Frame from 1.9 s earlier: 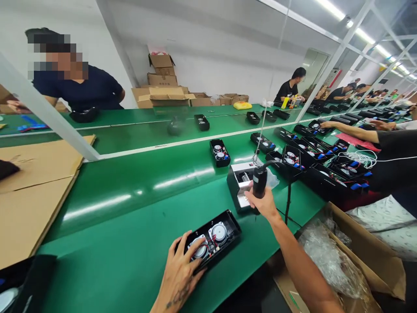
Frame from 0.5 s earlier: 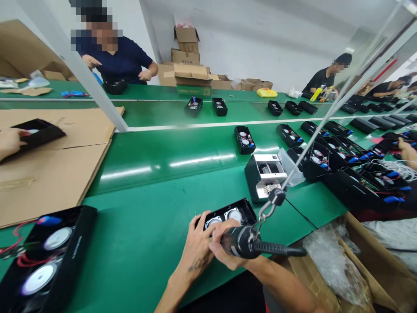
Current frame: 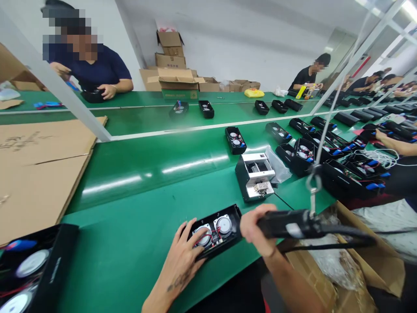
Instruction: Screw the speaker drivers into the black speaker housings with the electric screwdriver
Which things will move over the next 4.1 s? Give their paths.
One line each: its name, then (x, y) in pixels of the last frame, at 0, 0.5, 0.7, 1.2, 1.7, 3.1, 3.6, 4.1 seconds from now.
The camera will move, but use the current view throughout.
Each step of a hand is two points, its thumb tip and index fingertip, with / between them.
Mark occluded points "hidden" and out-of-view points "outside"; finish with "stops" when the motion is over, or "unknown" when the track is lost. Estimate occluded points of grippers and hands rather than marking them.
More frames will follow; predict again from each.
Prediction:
black electric screwdriver: (281, 225) (278, 207) (277, 201) (278, 170) (277, 217) (264, 221) hidden hidden
left hand: (207, 255)/(205, 251) (224, 242)/(221, 240) (223, 241)/(222, 238) (224, 240)/(221, 239) (225, 240)/(221, 243) (225, 241)/(220, 244) (223, 243)/(221, 247) (207, 237)/(208, 229)
right hand: (245, 224)/(252, 212) (261, 204)/(266, 199) (262, 198)/(268, 196) (260, 173)/(268, 171) (257, 217)/(262, 206) (239, 223)/(245, 213) unknown

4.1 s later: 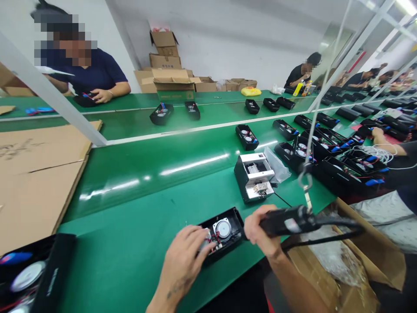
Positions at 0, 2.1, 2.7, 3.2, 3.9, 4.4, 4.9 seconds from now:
black speaker housing with two drivers: (215, 237) (206, 151) stops
black speaker housing with two drivers: (34, 274) outside (207, 249) (212, 243) (209, 240) (211, 237) (212, 237)
left hand: (207, 241)/(208, 232) (155, 263)/(155, 248) (166, 265)/(164, 253) (189, 262)/(187, 262) (196, 264)/(198, 259) (201, 264)/(207, 260) (203, 266)/(211, 257)

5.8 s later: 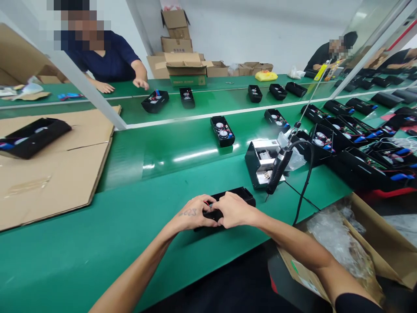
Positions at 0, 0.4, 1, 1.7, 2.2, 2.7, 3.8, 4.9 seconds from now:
black electric screwdriver: (279, 170) (279, 170) (279, 170) (279, 170) (295, 178) hidden (249, 212) hidden
black speaker housing with two drivers: (223, 210) (223, 207) (224, 206) (223, 222) (223, 222) (225, 211) (229, 210) (231, 209)
left hand: (217, 223)/(207, 223) (217, 223)/(205, 221) (216, 223)/(208, 222) (217, 241)/(213, 236) (216, 237)/(214, 235) (221, 225)/(219, 227) (224, 222)/(230, 217) (225, 224)/(227, 222)
right hand: (219, 222)/(212, 214) (218, 222)/(211, 211) (217, 221)/(211, 216) (280, 176)/(287, 167) (281, 175)/(286, 173) unknown

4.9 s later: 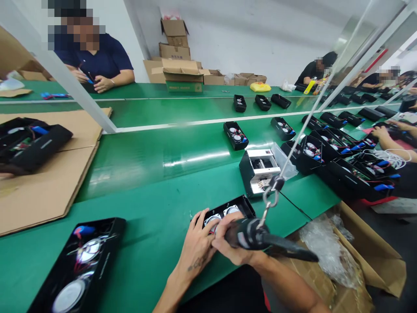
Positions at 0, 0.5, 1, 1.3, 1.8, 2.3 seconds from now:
black electric screwdriver: hidden (284, 204) (281, 213) (279, 220) (286, 194) (289, 166)
black speaker housing with two drivers: (225, 220) (220, 227) stops
left hand: (218, 236)/(221, 234) (208, 251)/(211, 245) (227, 234)/(227, 230) (230, 235)/(228, 233) (230, 232)/(228, 234) (232, 231)/(228, 233)

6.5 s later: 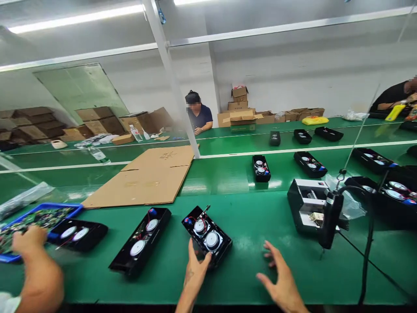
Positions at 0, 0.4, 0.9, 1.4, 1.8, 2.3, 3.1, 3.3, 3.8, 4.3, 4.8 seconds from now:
black speaker housing with two drivers: (207, 235) (232, 229) (259, 239) (257, 241) (258, 239) (261, 242) (262, 234) (259, 230) (259, 228) (260, 232) (259, 244)
left hand: (209, 247)/(191, 237) (227, 250)/(218, 240) (240, 243)/(238, 234) (238, 241)/(241, 247) (242, 243)/(244, 239) (250, 254)/(253, 251) (250, 247)/(251, 244) (252, 240)/(245, 238) (253, 236)/(244, 232) (253, 243)/(248, 239) (249, 254)/(248, 255)
right hand: (261, 271)/(265, 245) (255, 256)/(253, 217) (293, 261)/(280, 223) (249, 225)/(248, 223) (268, 243)/(263, 240) (263, 257)/(261, 261) (261, 242)/(253, 239) (261, 239)/(251, 233) (255, 240)/(250, 228) (255, 242)/(248, 231) (317, 214)/(324, 215)

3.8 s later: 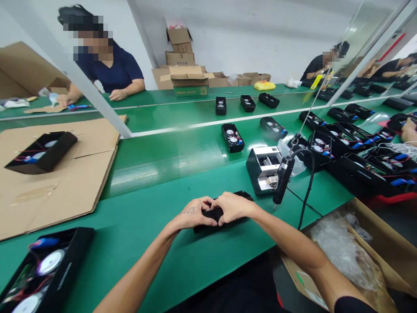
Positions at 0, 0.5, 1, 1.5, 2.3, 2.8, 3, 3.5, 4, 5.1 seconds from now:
black electric screwdriver: (283, 180) (283, 180) (280, 181) (315, 170) (264, 206) (251, 210) (251, 213) (247, 222) (269, 209) (284, 205)
black speaker housing with two drivers: (222, 211) (223, 214) (223, 224) (228, 215) (228, 213) (228, 214) (229, 212) (232, 212) (228, 213) (222, 219)
left hand: (216, 223)/(206, 221) (217, 229)/(211, 226) (214, 239)/(214, 240) (222, 227)/(222, 229) (230, 227)/(229, 226) (228, 225)/(231, 222) (226, 224)/(232, 218) (224, 224)/(233, 218) (222, 227)/(226, 226) (237, 227)/(237, 224)
right hand: (219, 225)/(212, 214) (219, 227)/(210, 218) (272, 182)/(277, 181) (294, 163)/(301, 163) (237, 212)/(243, 200) (224, 217)/(231, 207) (224, 218)/(231, 208) (220, 228)/(228, 218) (245, 207)/(252, 198) (260, 205)/(266, 196)

